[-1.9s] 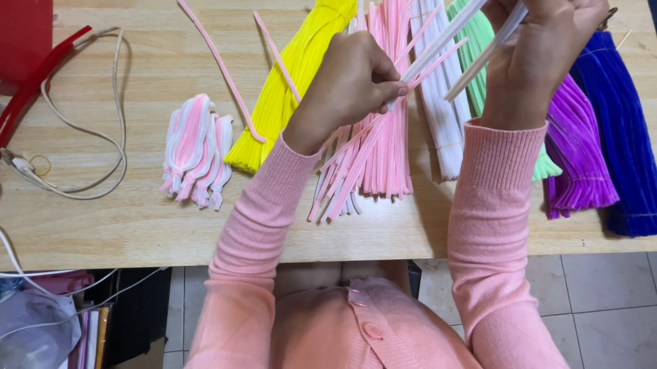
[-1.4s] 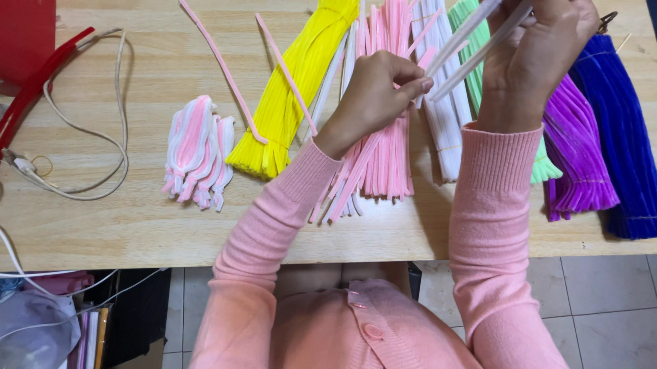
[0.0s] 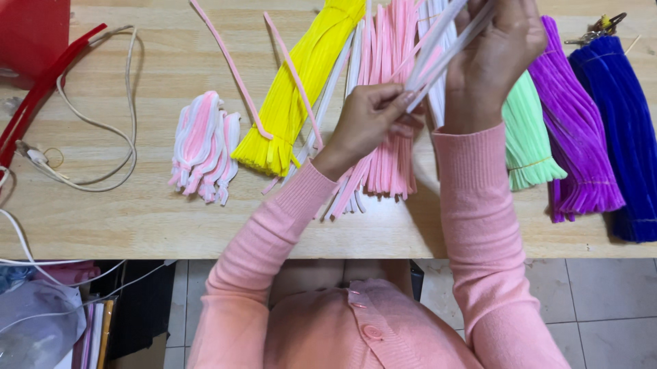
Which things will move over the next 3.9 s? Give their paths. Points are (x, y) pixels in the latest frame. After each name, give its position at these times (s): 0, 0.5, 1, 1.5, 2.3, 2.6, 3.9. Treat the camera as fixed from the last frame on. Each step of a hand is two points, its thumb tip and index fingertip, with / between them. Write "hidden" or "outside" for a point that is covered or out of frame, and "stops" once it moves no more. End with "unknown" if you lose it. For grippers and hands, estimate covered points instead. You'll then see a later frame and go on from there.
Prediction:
white pipe cleaners folded together: (443, 36) (441, 32) (431, 17) (447, 22) (430, 63) (428, 53) (426, 61)
left hand: (414, 101)/(425, 94) (409, 108)/(415, 95) (394, 102)/(401, 110) (408, 108)/(414, 123) (412, 116)/(414, 133) stops
right hand: outside/(501, 1) outside outside outside outside/(455, 1) outside outside

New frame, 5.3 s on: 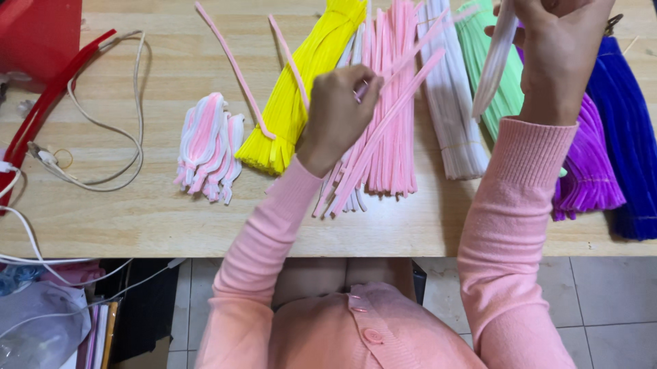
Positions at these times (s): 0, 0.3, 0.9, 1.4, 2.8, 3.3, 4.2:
white pipe cleaners folded together: (500, 46) (469, 55) (449, 68) (443, 75) (385, 51) (388, 58) (395, 44)
pink pipe cleaner: (411, 51) (393, 24) (355, 39) (337, 46) (383, 79) (379, 89) (376, 94)
left hand: (381, 82)/(382, 85) (361, 38)/(363, 49) (304, 44)/(311, 36) (300, 48)/(303, 45) (377, 62)/(385, 63) (376, 65)/(373, 71) (372, 91)/(359, 106)
right hand: outside (467, 6)/(472, 4) (454, 28)/(468, 4) (455, 22)/(470, 11) (376, 52)/(384, 41) (384, 59)/(392, 47) (389, 49)/(398, 33)

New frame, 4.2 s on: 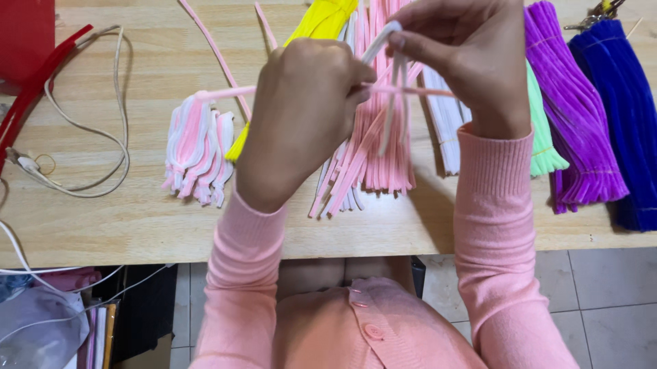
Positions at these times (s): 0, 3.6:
pink pipe cleaner: (372, 88) (471, 52)
left hand: (367, 85)/(353, 102) (422, 92)/(405, 104)

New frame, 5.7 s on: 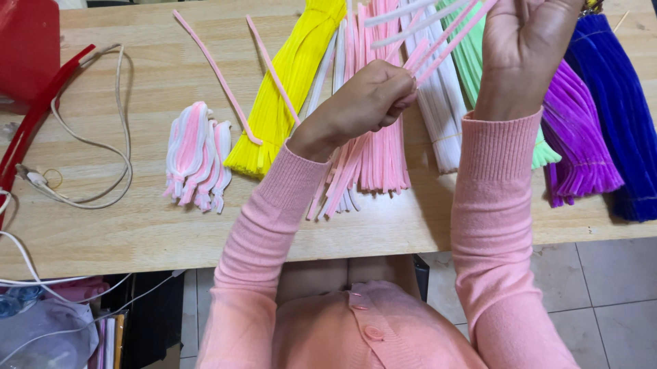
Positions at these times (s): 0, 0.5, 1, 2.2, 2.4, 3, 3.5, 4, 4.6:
white pipe cleaners folded together: hidden (410, 13) (413, 33) (385, 16) (376, 26) (375, 14) (418, 31) (428, 29) (405, 20)
pink pipe cleaner: (452, 36) (420, 20) (419, 38) (379, 59) (371, 69) (366, 61) (394, 47) (404, 44) (397, 36)
pink pipe cleaner: (277, 81) (277, 81) (277, 81) (330, 18) (333, 19) (329, 18) (306, 34) (320, 38) (274, 137)
left hand: (408, 87)/(385, 101) (370, 59)/(346, 72) (361, 95)/(322, 104) (361, 8)/outside (371, 32)/(373, 14) (367, 26)/(365, 18) (252, 45)/(249, 44) (290, 46)/(290, 56) (377, 55)/(376, 40)

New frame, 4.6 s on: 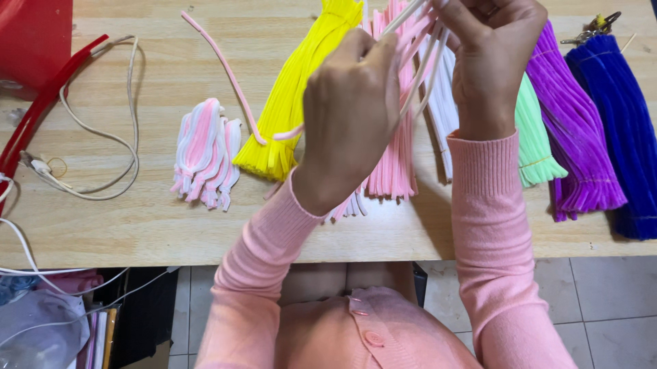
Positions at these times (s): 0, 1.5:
white pipe cleaners folded together: (426, 26) (317, 110)
pink pipe cleaner: (291, 133) (327, 37)
left hand: (398, 58)/(397, 43) outside/(349, 12)
right hand: outside/(454, 3) (313, 105)/(313, 106)

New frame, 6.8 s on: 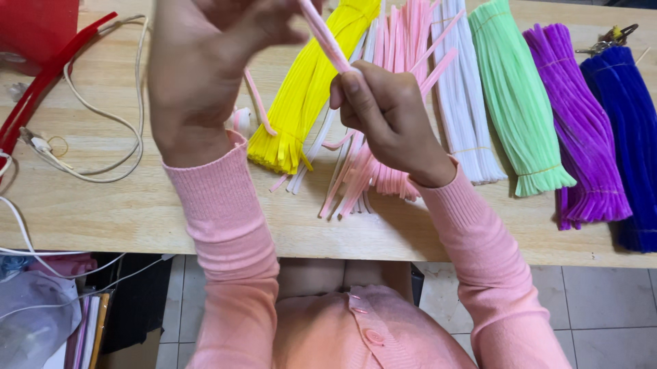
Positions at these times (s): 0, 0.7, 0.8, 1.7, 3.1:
white pipe cleaners folded together: (352, 74) (386, 48) (385, 51) (392, 137) (427, 48)
pink pipe cleaner: (326, 39) (364, 21) (363, 13) (395, 13) outside
left hand: outside (377, 16)/(365, 26) (381, 17)/(369, 25) (403, 20)/(394, 29) (404, 3)/(400, 14)
right hand: (349, 78)/(339, 107) (375, 49)/(371, 72) (378, 52)/(378, 87) (404, 34)/(395, 71) (412, 13)/(418, 20)

